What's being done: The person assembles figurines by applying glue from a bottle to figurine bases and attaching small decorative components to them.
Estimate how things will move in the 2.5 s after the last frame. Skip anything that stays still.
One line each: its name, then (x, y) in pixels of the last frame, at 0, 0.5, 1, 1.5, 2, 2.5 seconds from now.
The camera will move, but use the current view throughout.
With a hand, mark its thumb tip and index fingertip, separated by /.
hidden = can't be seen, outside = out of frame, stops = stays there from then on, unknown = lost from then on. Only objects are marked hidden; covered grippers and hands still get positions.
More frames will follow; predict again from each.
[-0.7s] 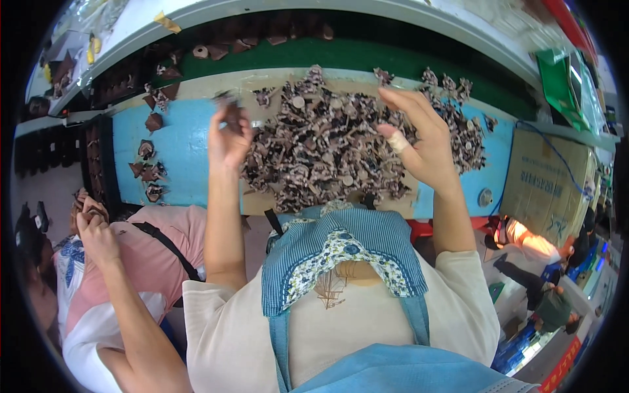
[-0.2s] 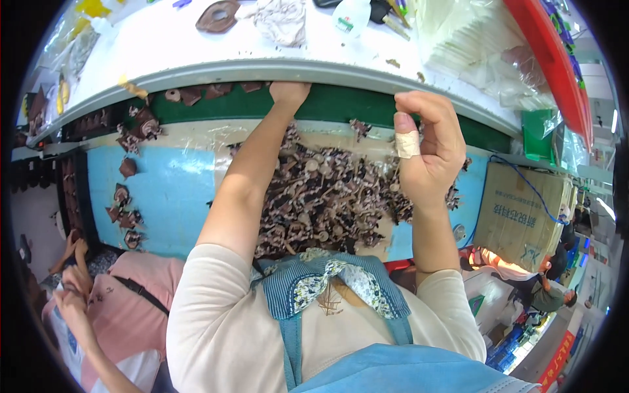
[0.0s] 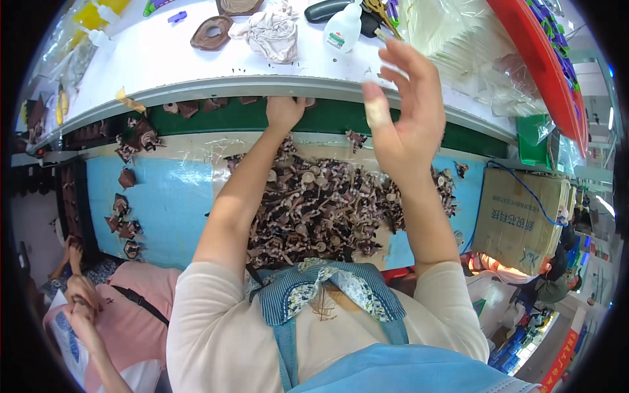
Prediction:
brown hollow figurine base: (306, 102) (300, 198) (328, 282) (332, 291) (296, 245) (258, 203)
white glue bottle: (343, 28) (396, 142) (400, 308) (391, 322) (416, 187) hidden
left hand: (307, 94)/(297, 90) (322, 218)/(302, 169) (355, 315)/(343, 256) (357, 322)/(349, 264) (323, 267)/(292, 221) (280, 227)/(234, 180)
right hand: (374, 81)/(394, 53) (392, 150)/(389, 118) (390, 312)/(401, 301) (388, 322)/(396, 321) (406, 197)/(417, 151) (366, 81)/(387, 57)

